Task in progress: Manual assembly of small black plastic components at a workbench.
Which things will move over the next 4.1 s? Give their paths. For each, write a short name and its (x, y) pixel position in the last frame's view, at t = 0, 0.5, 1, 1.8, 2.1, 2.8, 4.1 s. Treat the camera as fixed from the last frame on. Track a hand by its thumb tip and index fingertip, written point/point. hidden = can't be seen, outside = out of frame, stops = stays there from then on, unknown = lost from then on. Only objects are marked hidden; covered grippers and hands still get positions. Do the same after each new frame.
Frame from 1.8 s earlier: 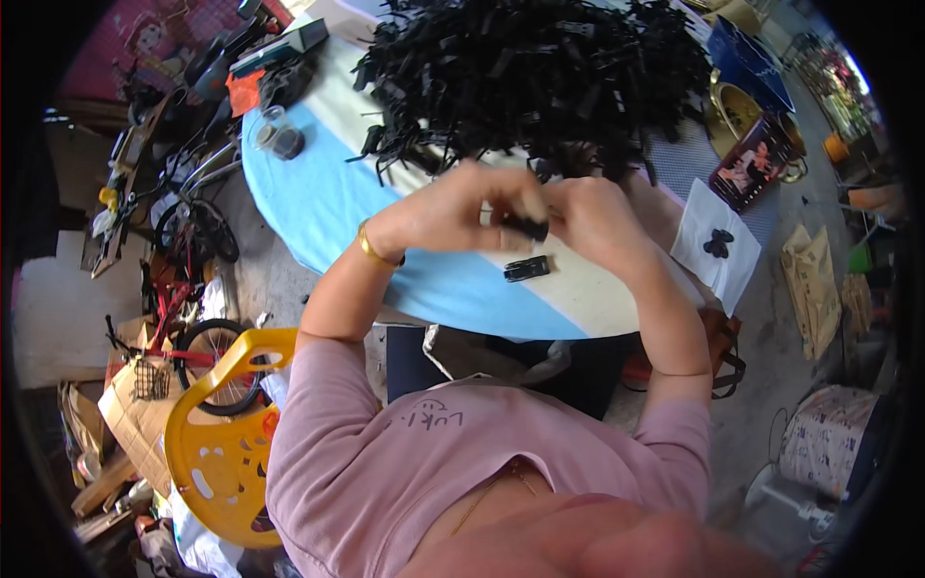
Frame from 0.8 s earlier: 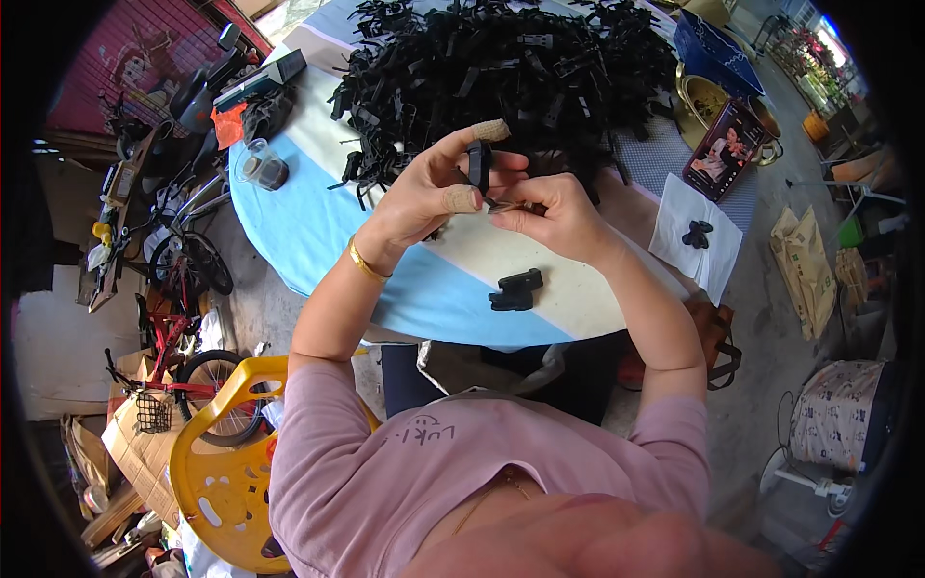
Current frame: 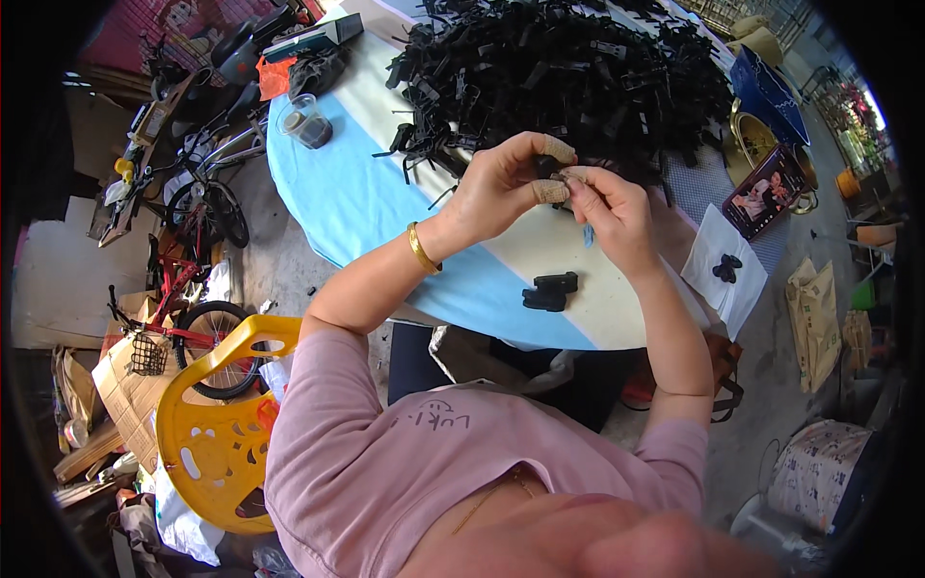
small black plastic part: (548, 168) (552, 173) (575, 178) (563, 163) (554, 173) (549, 263) (550, 262)
blue-handled trimming knife: (582, 220) (590, 234) (612, 222) (592, 223) (590, 226) (575, 218) (586, 219)
left hand: (562, 193)/(565, 157) (561, 185)/(563, 167) (561, 207)/(572, 134) (562, 183)/(553, 167) (563, 192)/(562, 163) (547, 285)/(563, 262) (557, 185)/(554, 155)
right hand: (573, 185)/(560, 185) (567, 183)/(556, 187) (592, 172)/(592, 156) (586, 179)/(579, 181) (577, 187)/(570, 191) (578, 223)/(588, 221) (576, 182)/(568, 191)

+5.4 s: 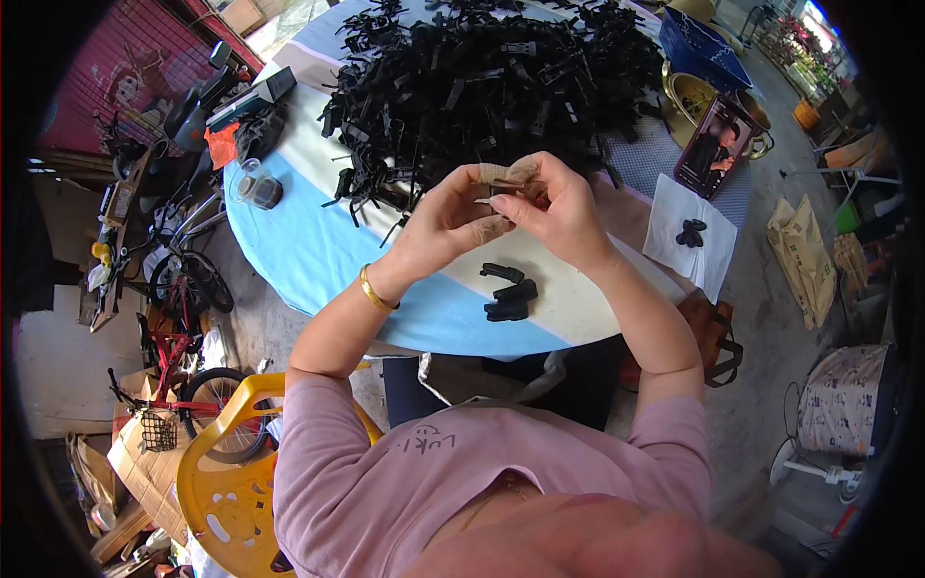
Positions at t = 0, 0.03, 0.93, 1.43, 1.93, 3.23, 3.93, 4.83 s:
small black plastic part: (499, 191) (497, 191) (470, 194) (499, 254) (502, 270) stops
small black plastic part: hidden hidden hidden hidden (499, 160) (467, 185) (492, 203) (475, 178)
blue-handled trimming knife: (517, 186) (516, 186) (544, 232) (499, 188) hidden (525, 231) (519, 186) (529, 229)
left hand: (500, 210)/(505, 174) (502, 213)/(503, 176) (499, 204)/(485, 176) (522, 282)/(531, 259) (470, 169)/(477, 164) (488, 196)/(479, 178) (490, 196)/(506, 165) (492, 197)/(491, 156)
right hand: (501, 198)/(506, 185) (500, 196)/(504, 183) (521, 176)/(513, 185) (510, 186)/(500, 172) (516, 168)/(509, 144) (501, 193)/(491, 200) (497, 202)/(506, 187) (502, 188)/(492, 193)

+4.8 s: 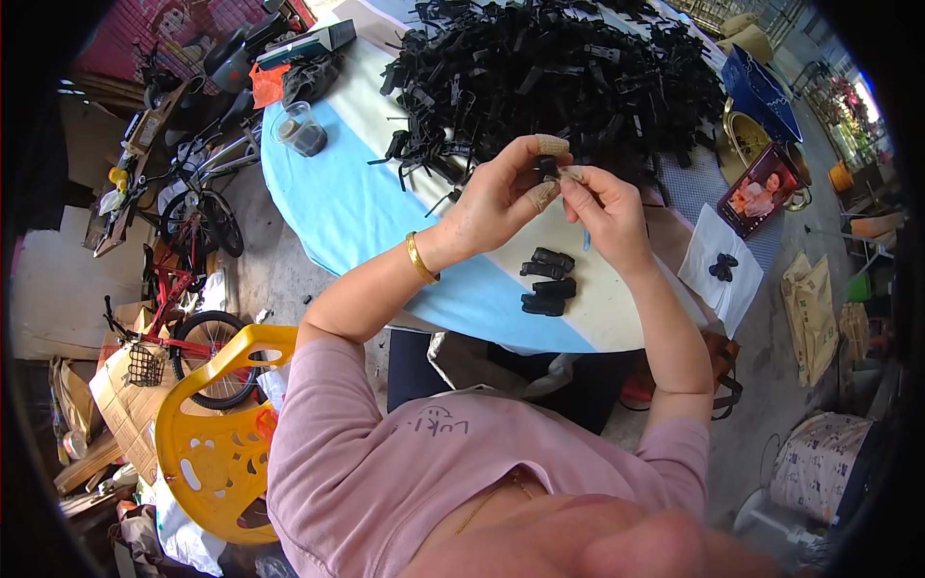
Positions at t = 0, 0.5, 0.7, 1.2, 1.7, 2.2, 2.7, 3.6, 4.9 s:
small black plastic part: (545, 168) (532, 179) (545, 175) (554, 260) stops
small black plastic part: hidden hidden hidden hidden (565, 189) (556, 188) (560, 179) (561, 158) (556, 160)
blue-handled trimming knife: (584, 230) (572, 240) (604, 227) (622, 211) (593, 179) (588, 192) (578, 195) (585, 229) (591, 244)
left hand: (555, 190)/(561, 150) (551, 191)/(546, 171) (562, 199)/(559, 159) (574, 267)/(582, 237) (578, 221)/(581, 170) (557, 196)/(568, 174) (551, 193)/(554, 152) (552, 183)/(555, 152) (542, 175)/(545, 149)
right hand: (566, 184)/(554, 186) (560, 191)/(546, 192) (592, 170)/(581, 167) (631, 215)/(627, 204) (578, 181)/(575, 167) (572, 202)/(568, 182) (562, 195)/(572, 190) (576, 181)/(569, 178) (564, 183)/(560, 190)

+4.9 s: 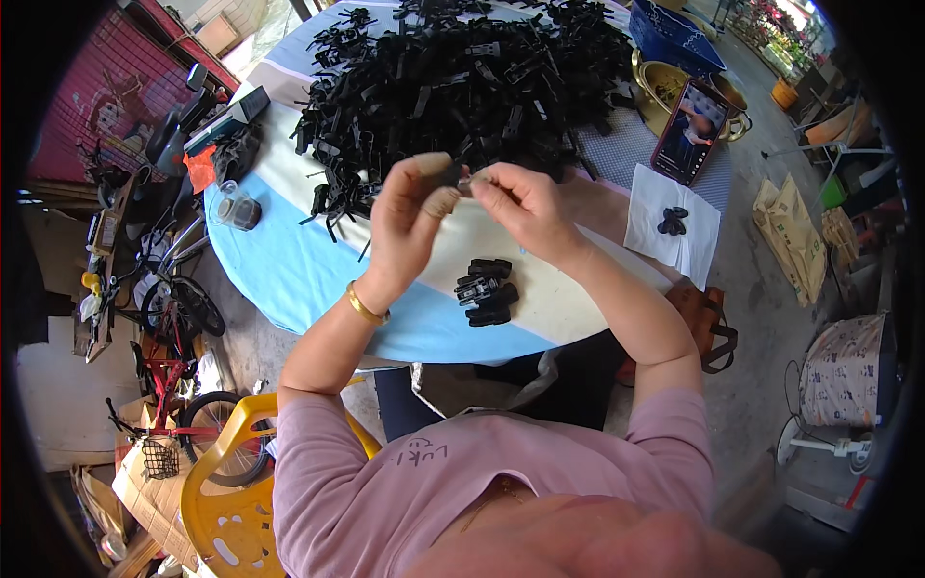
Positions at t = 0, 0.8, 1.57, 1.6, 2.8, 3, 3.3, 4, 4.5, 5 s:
small black plastic part: (454, 173) (463, 185) (452, 183) (452, 183) (513, 269) stops
small black plastic part: hidden hidden hidden hidden (499, 177) (461, 211) (461, 202) (454, 186) (446, 189) (475, 190)
blue-handled trimming knife: (517, 243) (511, 229) (512, 233) (512, 233) (506, 211) (504, 207) (507, 212) (516, 238) (518, 240) (523, 224)
left hand: (449, 191)/(446, 165) (468, 213)/(465, 158) (466, 201)/(460, 163) (466, 202)/(461, 164) (460, 189)/(481, 172) (440, 186)/(478, 183) (456, 220)/(467, 186) (475, 210)/(463, 163) (466, 202)/(453, 168) (474, 215)/(455, 157)
right hand: (473, 191)/(473, 199) (470, 204)/(475, 192) (479, 190)/(472, 197) (478, 191)/(472, 198) (523, 168)/(519, 144) (488, 218)/(473, 189) (487, 208)/(474, 183) (478, 192)/(469, 200) (476, 186)/(466, 189) (486, 179)/(482, 163)

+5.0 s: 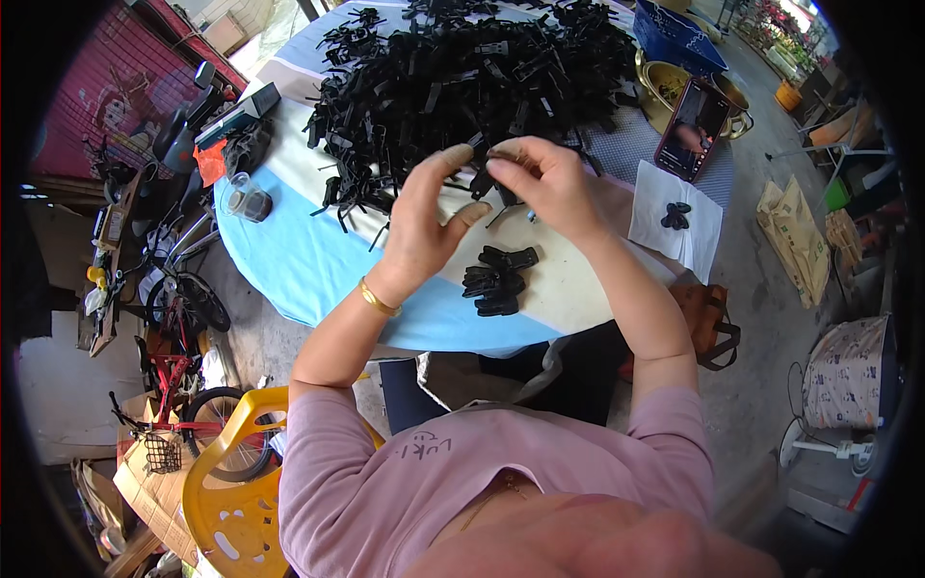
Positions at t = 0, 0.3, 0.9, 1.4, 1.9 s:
small black plastic part: (483, 181) (480, 191) (478, 193) (461, 179) (469, 183)
left hand: (482, 205)/(464, 148) (457, 211)/(482, 189) (477, 210)/(469, 203) (475, 192)/(470, 161) (479, 198)/(473, 174)
right hand: (493, 170)/(490, 156) (502, 176)/(486, 163) (490, 195)/(477, 180) (490, 181)/(486, 183) (490, 184)/(492, 195)

